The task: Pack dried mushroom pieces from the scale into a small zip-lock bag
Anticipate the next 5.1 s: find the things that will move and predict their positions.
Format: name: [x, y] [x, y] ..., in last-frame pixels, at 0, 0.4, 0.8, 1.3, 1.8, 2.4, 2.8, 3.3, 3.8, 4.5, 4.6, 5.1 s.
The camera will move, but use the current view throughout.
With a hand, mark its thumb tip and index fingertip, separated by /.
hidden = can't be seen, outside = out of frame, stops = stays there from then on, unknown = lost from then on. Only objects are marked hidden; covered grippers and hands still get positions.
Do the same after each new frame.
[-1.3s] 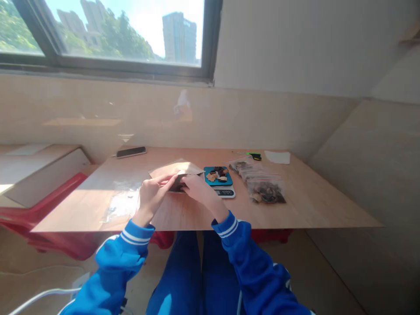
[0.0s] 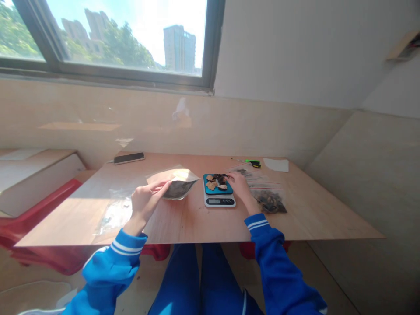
small clear zip-lock bag: [117, 214] [117, 214] [117, 214] [117, 214] [125, 207] [214, 192] [196, 173] [203, 184] [207, 190] [207, 194] [206, 191] [202, 190]
portion of dried mushroom pieces: [217, 182] [217, 182] [217, 182] [217, 182] [217, 182] [217, 182] [217, 182] [218, 182] [218, 182] [205, 181] [207, 181] [214, 180]
left hand: [169, 183]/[168, 183] [174, 188]/[174, 187] [174, 196]/[176, 195] [141, 205]/[148, 197] [133, 205]/[134, 203] [202, 198]/[203, 186] [189, 181]/[190, 179] [196, 183]/[194, 174] [201, 188]/[198, 179] [201, 188]/[198, 180] [199, 188]/[195, 180] [194, 187]/[186, 175]
right hand: [227, 177]/[223, 177] [233, 184]/[228, 184] [242, 186]/[236, 183] [241, 211]/[234, 209] [246, 215]/[239, 213] [215, 194]/[211, 195] [218, 190]/[218, 176] [219, 185]/[215, 180] [221, 182]/[219, 181] [202, 174]/[198, 173] [207, 168]/[200, 167] [209, 185]/[207, 176]

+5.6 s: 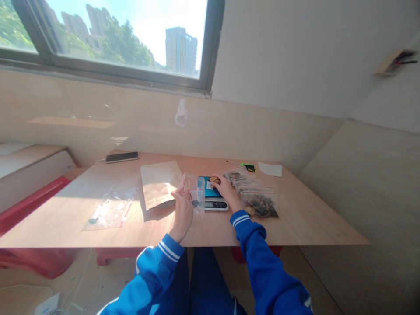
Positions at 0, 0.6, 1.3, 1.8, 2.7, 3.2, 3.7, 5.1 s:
small clear zip-lock bag: [194, 193] [196, 194] [196, 194] [195, 193] [195, 195] [197, 196] [201, 196] [203, 214]
portion of dried mushroom pieces: [215, 180] [214, 184] [214, 183] [216, 180] [198, 204] [199, 204] [205, 206] [201, 220]
left hand: [187, 190]/[182, 183] [189, 189]/[185, 182] [188, 189]/[184, 182] [188, 190]/[181, 182] [188, 190]/[183, 183] [190, 191]/[188, 186] [196, 193]/[193, 187] [182, 202]/[182, 202]
right hand: [213, 182]/[210, 177] [207, 174]/[202, 165] [212, 184]/[209, 180] [215, 183]/[212, 177] unknown

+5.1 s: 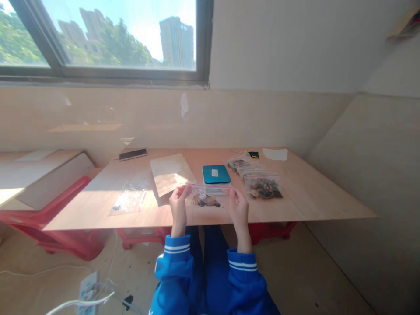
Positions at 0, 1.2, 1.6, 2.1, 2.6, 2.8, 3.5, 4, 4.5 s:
left hand: [188, 186]/[189, 187] [190, 189]/[190, 191] [192, 190]/[193, 191] [191, 190]/[191, 191] [194, 192]/[195, 193] [195, 192]/[194, 195] [193, 191]/[192, 194] [195, 193]/[195, 192] [200, 193]/[200, 191]
right hand: [231, 189]/[224, 190] [219, 191]/[217, 192] [226, 190]/[222, 191] [225, 189]/[222, 191] [220, 192]/[219, 192] [223, 191]/[222, 191] [219, 192]/[220, 188] [212, 192]/[214, 191] [211, 192]/[211, 192]

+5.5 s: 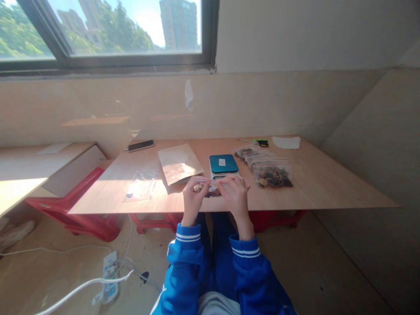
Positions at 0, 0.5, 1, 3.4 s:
small clear zip-lock bag: [213, 187] [214, 189] [213, 188] [278, 179]
portion of dried mushroom pieces: [213, 192] [214, 193] [212, 191] [277, 182]
left hand: [209, 181]/[210, 182] [211, 182]/[211, 182] [207, 182]/[206, 182] [187, 179]/[187, 170]
right hand: [218, 182]/[218, 183] [216, 181]/[216, 184] [219, 182]/[219, 184] [268, 181]/[283, 178]

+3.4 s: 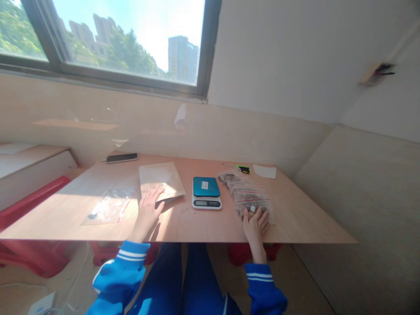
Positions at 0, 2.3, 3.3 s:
brown kraft paper pouch: [161, 181] [172, 188] [172, 188]
handful of dried mushroom pieces: hidden [173, 203] [192, 193]
left hand: [165, 201]/[166, 190] [168, 194]/[176, 186] [171, 181]/[174, 179]
right hand: [247, 209]/[260, 207] [172, 203]/[166, 204] [186, 194]/[187, 187]

